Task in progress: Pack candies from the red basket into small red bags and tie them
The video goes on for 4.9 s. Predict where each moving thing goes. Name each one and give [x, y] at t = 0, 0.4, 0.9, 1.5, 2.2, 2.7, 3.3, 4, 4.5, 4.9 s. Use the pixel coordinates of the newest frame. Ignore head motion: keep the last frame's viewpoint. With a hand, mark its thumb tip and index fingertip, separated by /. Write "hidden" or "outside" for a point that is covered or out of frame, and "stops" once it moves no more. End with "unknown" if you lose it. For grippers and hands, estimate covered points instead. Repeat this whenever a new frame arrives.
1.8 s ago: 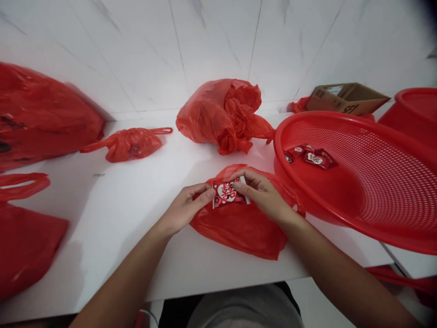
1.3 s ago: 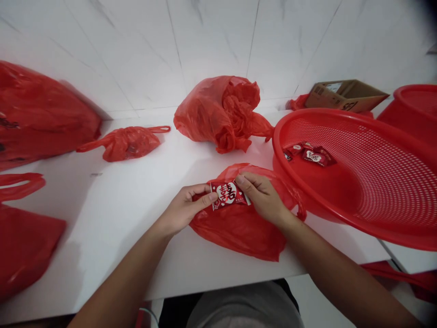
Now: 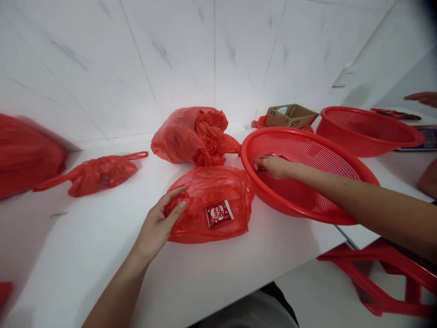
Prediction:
small dark wrapped candy: [260, 166] [205, 196] [206, 211] [200, 208] [192, 202] [196, 207] [198, 212] [202, 205] [209, 201] [209, 201]
left hand: [187, 200]/[186, 187] [184, 200]/[191, 192] [192, 204]/[191, 211] [186, 200]/[185, 209] [173, 197]/[190, 218] [187, 201]/[184, 217] [187, 204]/[187, 217] [182, 200]/[186, 207] [184, 200]/[186, 190] [186, 199]/[184, 189]
right hand: [258, 172]/[257, 170] [209, 188]/[209, 191] [201, 196]/[204, 202] [203, 196]/[211, 208] [209, 204]/[201, 207] [214, 193]/[213, 195] [203, 205]/[208, 216] [207, 196]/[215, 207] [283, 153]/[283, 143] [273, 159]/[275, 147]

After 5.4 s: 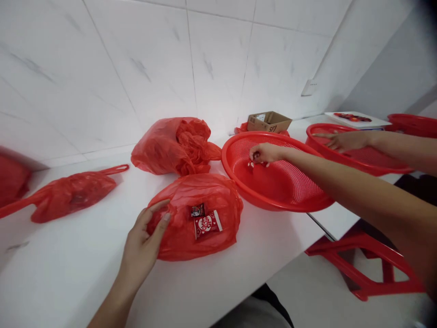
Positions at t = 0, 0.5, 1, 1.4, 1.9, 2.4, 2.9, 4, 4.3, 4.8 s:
small red plastic bag: [196, 217] [194, 220] [193, 225] [192, 225] [193, 228] [195, 226] [191, 229] [192, 245] [195, 236] [195, 232]
handful of red wrapped candies: [258, 158] [198, 226] [189, 247] stops
red candy with round logo: [251, 165] [251, 165] [251, 165] [234, 166] [174, 249] stops
red plastic basket: [277, 172] [277, 172] [277, 172] [277, 172] [271, 171] [306, 135] stops
red plastic basket: [355, 150] [355, 150] [355, 150] [355, 150] [355, 150] [355, 150] [342, 138] [196, 165] [242, 146] [316, 163]
left hand: [170, 212]/[169, 201] [168, 212]/[164, 196] [164, 211]/[161, 195] [165, 211]/[161, 196] [164, 211]/[158, 194] [169, 224]/[164, 196] [132, 262]/[124, 231] [150, 258]/[156, 242] [150, 259]/[156, 246] [146, 258]/[153, 243]
right hand: [252, 161]/[252, 162] [198, 195]/[187, 188] [224, 158]/[219, 158] [239, 170]/[237, 174] [239, 201]/[232, 180] [285, 208]/[272, 193] [328, 149]/[335, 138] [262, 207]/[250, 215] [273, 184]/[260, 183] [269, 178]/[268, 160]

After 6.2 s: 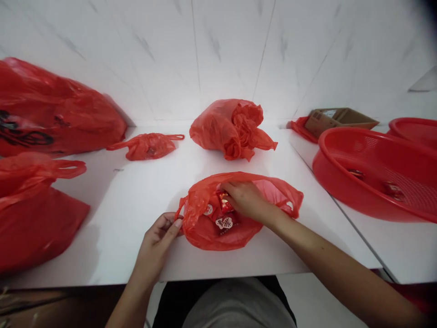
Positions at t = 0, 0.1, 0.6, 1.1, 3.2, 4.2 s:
small red plastic bag: [236, 211] [237, 210] [238, 209] [239, 210] [264, 184] [237, 199]
left hand: [181, 219]/[183, 217] [183, 217]/[185, 216] [187, 215]/[190, 212] [189, 213]/[192, 209] unknown

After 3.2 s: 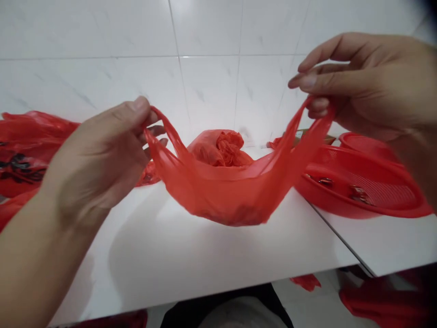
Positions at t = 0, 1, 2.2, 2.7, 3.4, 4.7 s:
small red plastic bag: [232, 193] [221, 206] [229, 204] [232, 207] [230, 198] [226, 206]
left hand: [152, 108]/[161, 124] [221, 152]/[223, 170] [187, 169]/[191, 182] [222, 183]/[222, 185] [213, 183]/[212, 183] [209, 191]/[210, 176]
right hand: [301, 85]/[296, 73] [232, 192]/[226, 191] [257, 190]/[255, 198] [237, 195]/[240, 194] [242, 191]/[241, 189] [246, 188]/[247, 195]

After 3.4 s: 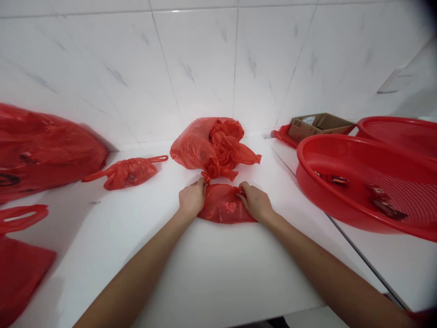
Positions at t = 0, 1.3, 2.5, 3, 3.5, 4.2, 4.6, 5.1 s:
small red plastic bag: [225, 204] [218, 218] hidden [142, 176] [147, 170] stops
small red plastic bag: hidden [246, 156] [246, 156] [246, 156] [241, 162] [246, 157] [250, 164] [223, 195]
left hand: [205, 184]/[205, 183] [195, 204]/[197, 183] unknown
right hand: [240, 193]/[239, 190] [244, 194]/[246, 202] [235, 204]/[235, 206] [239, 192]/[237, 197] [242, 166]/[240, 159] [250, 173]/[249, 170] [252, 173]/[252, 165] [235, 191]/[239, 204]

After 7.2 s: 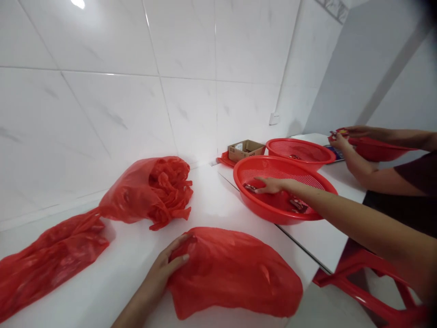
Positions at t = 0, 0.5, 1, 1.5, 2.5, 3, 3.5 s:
small red plastic bag: [234, 272] [232, 271] [230, 266] [224, 263] [223, 242] [223, 242] [222, 246]
small dark wrapped candy: hidden [257, 175] [251, 181] [217, 237] [216, 244] stops
dark red candy packet: [251, 189] [251, 189] [250, 185] outside hidden hidden hidden
red candy packet with white label: [298, 204] [298, 204] [298, 204] [298, 204] hidden hidden [222, 221]
left hand: [189, 250]/[191, 232] [185, 252]/[189, 231] [187, 256]/[187, 229] [194, 275]/[187, 229] [190, 262]/[183, 226] stops
right hand: [257, 172]/[260, 171] [255, 181]/[255, 180] [247, 179]/[249, 179] [218, 242]/[213, 251] [255, 191]/[261, 182] unknown

